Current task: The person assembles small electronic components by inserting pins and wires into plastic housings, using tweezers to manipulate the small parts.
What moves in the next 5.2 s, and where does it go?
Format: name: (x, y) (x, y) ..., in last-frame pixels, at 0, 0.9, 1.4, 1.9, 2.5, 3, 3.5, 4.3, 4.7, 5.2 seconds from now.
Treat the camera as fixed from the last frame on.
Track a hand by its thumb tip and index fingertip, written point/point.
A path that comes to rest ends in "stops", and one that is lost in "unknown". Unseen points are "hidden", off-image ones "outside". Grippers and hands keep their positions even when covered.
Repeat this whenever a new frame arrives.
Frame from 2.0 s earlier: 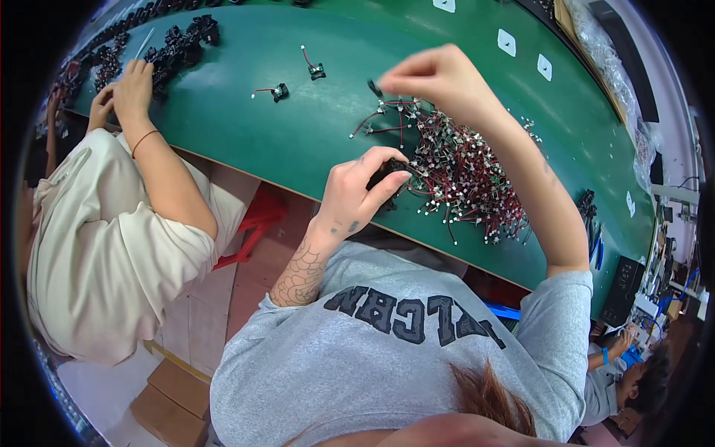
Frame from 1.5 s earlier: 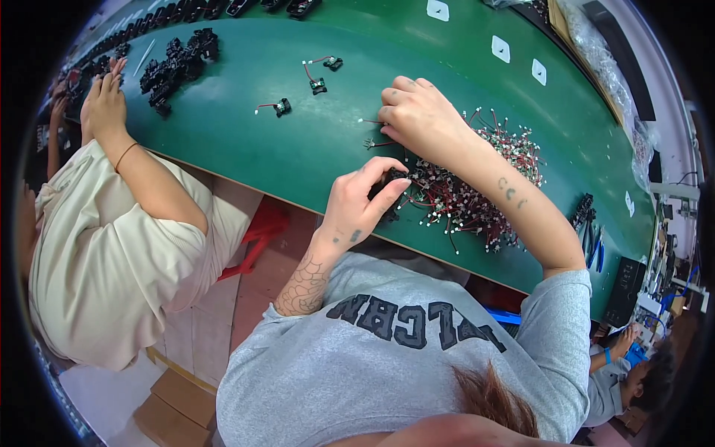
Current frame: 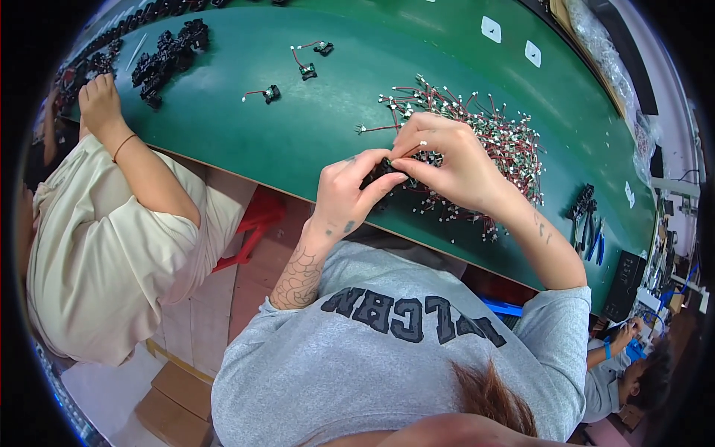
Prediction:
stack of black plastic housings: (381, 175) (371, 176) (362, 172) (361, 170) (368, 178) (376, 184) (370, 173) (378, 172) (326, 151) (374, 150)
small board with red wire: (390, 161) (300, 77) stops
small board with red wire: (362, 129) (362, 129) (376, 94) (386, 145) (379, 159) (385, 171) (382, 160) (386, 98) (332, 59) (332, 59)
small board with red wire: hidden hidden hidden hidden hidden hidden hidden hidden (412, 85) (435, 61)
left hand: (397, 179)/(389, 159) (389, 173)/(388, 158) (382, 169)/(379, 153) (387, 172)/(383, 155) (393, 183)/(387, 167) (399, 188)/(392, 175) (398, 181)/(390, 165) (402, 179)/(396, 160) (314, 124)/(337, 116) (374, 131)/(376, 115)
right hand: (400, 162)/(403, 161) (363, 113)/(362, 104) (387, 92)/(384, 98) (398, 150)/(388, 145) (395, 162)/(389, 157) (399, 167)/(393, 165) (399, 161)/(394, 157) (392, 96)/(383, 93) (423, 78)/(429, 74) (441, 77)/(436, 73)

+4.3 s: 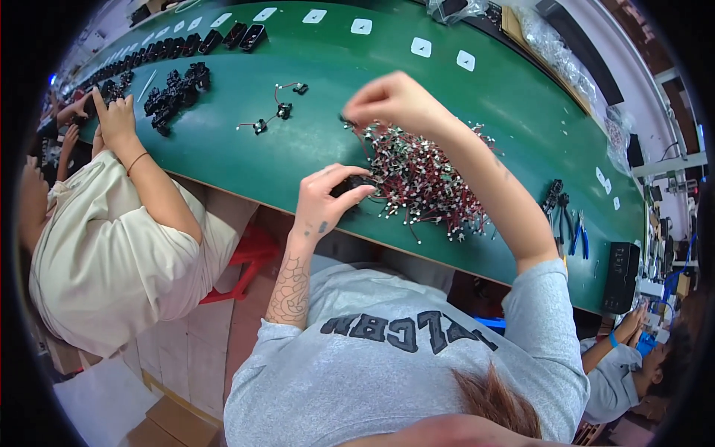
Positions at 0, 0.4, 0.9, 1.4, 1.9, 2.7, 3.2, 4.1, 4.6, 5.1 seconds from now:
stack of black plastic housings: (350, 186) (306, 169) (344, 166) (348, 183) (350, 186) (359, 191) (355, 188) stops
small board with red wire: (346, 118) (305, 93) stops
small board with red wire: hidden (376, 112) (382, 85) (353, 166) (363, 165) (367, 175) (362, 174) (318, 156) stops
small board with red wire: hidden hidden hidden hidden hidden hidden hidden hidden (379, 109) (409, 108)
left hand: (370, 190)/(364, 174) (295, 147)/(315, 141) (342, 149)/(345, 138) (363, 182)/(361, 161) (363, 185)/(360, 168) (370, 196)/(366, 177) (368, 193)/(366, 176) (361, 182)/(362, 169) (363, 184)/(364, 170) (367, 185)/(366, 168)
right hand: (355, 119)/(350, 119) (386, 106)/(392, 102) (390, 98)/(386, 95) (373, 162)/(366, 159) (373, 160)/(368, 160) (381, 174)/(376, 169) (378, 170)/(376, 166) (380, 109)/(373, 101) (390, 111)/(384, 104) (424, 105)/(421, 102)

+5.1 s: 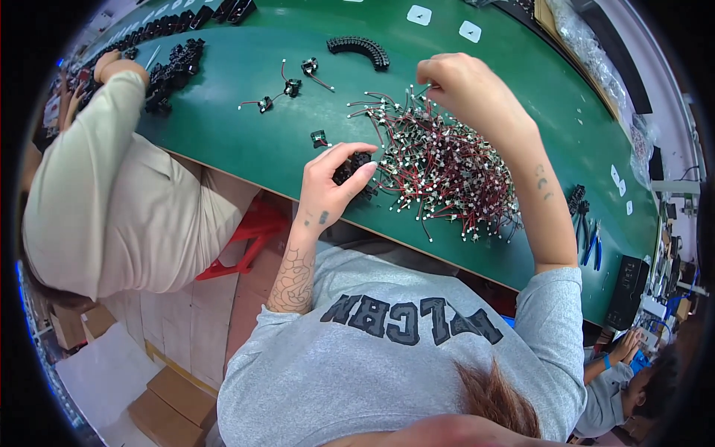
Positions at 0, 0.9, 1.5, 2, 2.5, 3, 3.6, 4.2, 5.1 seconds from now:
stack of black plastic housings: (354, 169) (363, 174) (362, 170) (363, 170) (365, 170) (370, 177) (331, 179) (343, 178) hidden
row of black plastic parts: (575, 199) (575, 199) (575, 199) (575, 199) (575, 199) (575, 199) (575, 199) (549, 168) (599, 207)
small board with red wire: (422, 89) (384, 152) (386, 148) (378, 153) (379, 154) (381, 161) (333, 156) (347, 155) hidden
left hand: (371, 171)/(371, 152) (380, 177)/(381, 156) (380, 171)/(378, 149) (379, 172)/(376, 151) (382, 174)/(379, 153) (382, 181)/(379, 160) (333, 161)/(341, 147) (346, 160)/(356, 146) unknown
right hand: (440, 88)/(436, 84) (392, 152)/(392, 152) (394, 149)/(393, 145) (391, 155)/(388, 151) (393, 153)/(392, 153) (393, 161)/(395, 158) (543, 143)/(555, 128) (540, 175)/(557, 166) (592, 199)/(600, 201)

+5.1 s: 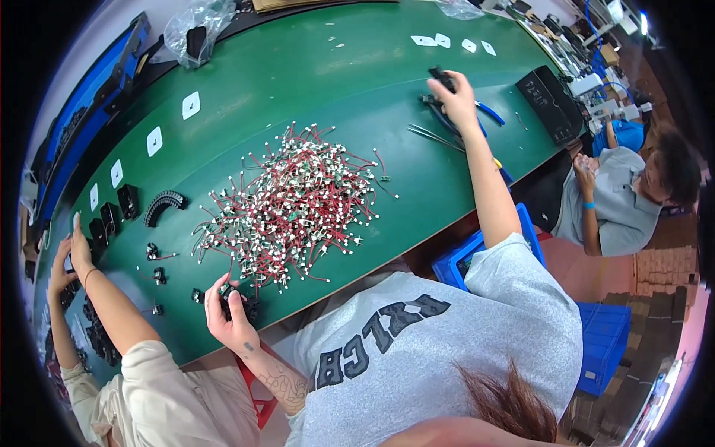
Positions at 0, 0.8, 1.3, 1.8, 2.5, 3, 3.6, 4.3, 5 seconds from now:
stack of black plastic housings: hidden (241, 299) (245, 292) (247, 286) (244, 282) (225, 297) (237, 295) (242, 312) (243, 280)
row of black plastic parts: (444, 82) (455, 87) (376, 49) (125, 244) (95, 301) hidden hidden hidden hidden
small board with red wire: hidden (235, 283) hidden hidden hidden (220, 275) (239, 273) (145, 250) (145, 250)
small board with red wire: hidden hidden hidden hidden hidden hidden hidden (203, 216) (227, 237)
right hand: (431, 84)/(441, 76) (442, 90)/(448, 79) (373, 32)/(349, 19) (110, 243)/(122, 250) (73, 278)/(86, 276) (187, 252)/(184, 252) (245, 285)/(229, 283) (196, 224)/(194, 212) (216, 241)/(213, 243)

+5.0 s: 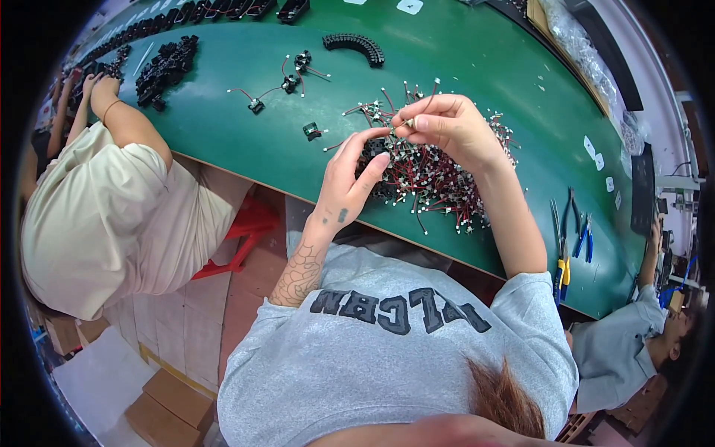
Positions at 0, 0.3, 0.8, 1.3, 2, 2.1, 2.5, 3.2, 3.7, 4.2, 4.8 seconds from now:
stack of black plastic housings: (374, 163) (369, 166) (372, 166) (371, 170) (372, 177) (373, 179) (372, 177) (367, 171) (366, 177) (359, 163) (355, 165)
small board with red wire: (407, 124) (392, 141) (381, 146) (379, 152) (384, 160) (385, 162) (384, 159) (383, 139) (296, 90) stops
small board with red wire: hidden hidden (358, 131) (358, 131) (358, 131) (358, 131) (358, 131) (358, 131) (356, 131) (379, 132) (368, 143)
left hand: (383, 159)/(386, 140) (381, 166)/(380, 145) (383, 166)/(377, 145) (384, 168)/(380, 152) (386, 177)/(383, 158) (387, 181)/(386, 161) (387, 181)/(386, 159) (383, 169)/(380, 145) (385, 180)/(389, 155) (378, 170)/(376, 145) (374, 170)/(365, 143)
right hand: (411, 117)/(405, 115) (402, 141)/(396, 136) (391, 146)/(386, 144) (388, 153)/(387, 151) (395, 159)/(399, 159) (399, 162)/(401, 163) (396, 160)/(401, 162) (389, 135)/(386, 138) (363, 126)/(360, 119) (392, 128)/(386, 122) (378, 145)/(374, 141)

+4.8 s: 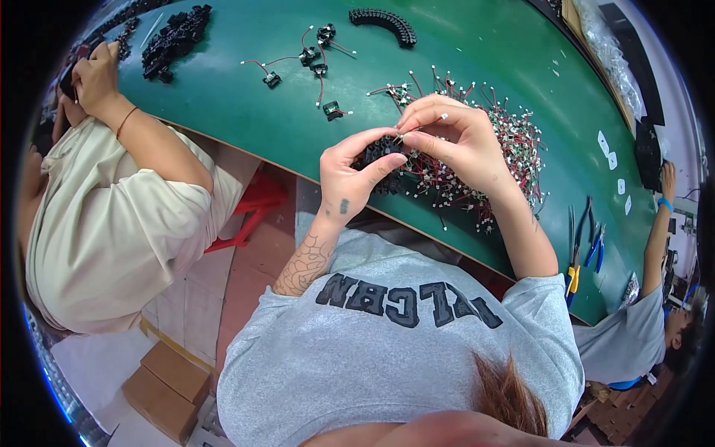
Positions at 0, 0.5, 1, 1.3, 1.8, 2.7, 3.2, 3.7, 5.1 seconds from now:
stack of black plastic housings: (381, 156) (379, 153) (397, 129) (428, 134) (398, 153) (370, 146) (344, 129) (321, 101) (339, 167)
small board with red wire: (399, 137) (392, 136) (428, 68) outside (376, 38) (346, 40) hidden hidden hidden
small board with red wire: hidden hidden hidden hidden hidden (425, 91) (467, 47) (489, 15) (568, 406)
left hand: (401, 164)/(393, 134) (401, 156)/(392, 126) (422, 143)/(413, 105) (439, 150)/(431, 115) (418, 154)/(414, 119) (382, 140)/(383, 109) (345, 118)/(349, 90) (281, 72)/(309, 71) (337, 147)/(369, 117)
right hand: (410, 141)/(406, 136) (407, 141)/(402, 137) (458, 62)/(443, 52) outside (398, 39)/(398, 24) (435, 88)/(440, 88) (475, 38)/(471, 38) (514, 41)/(497, 17) (557, 403)/(565, 401)

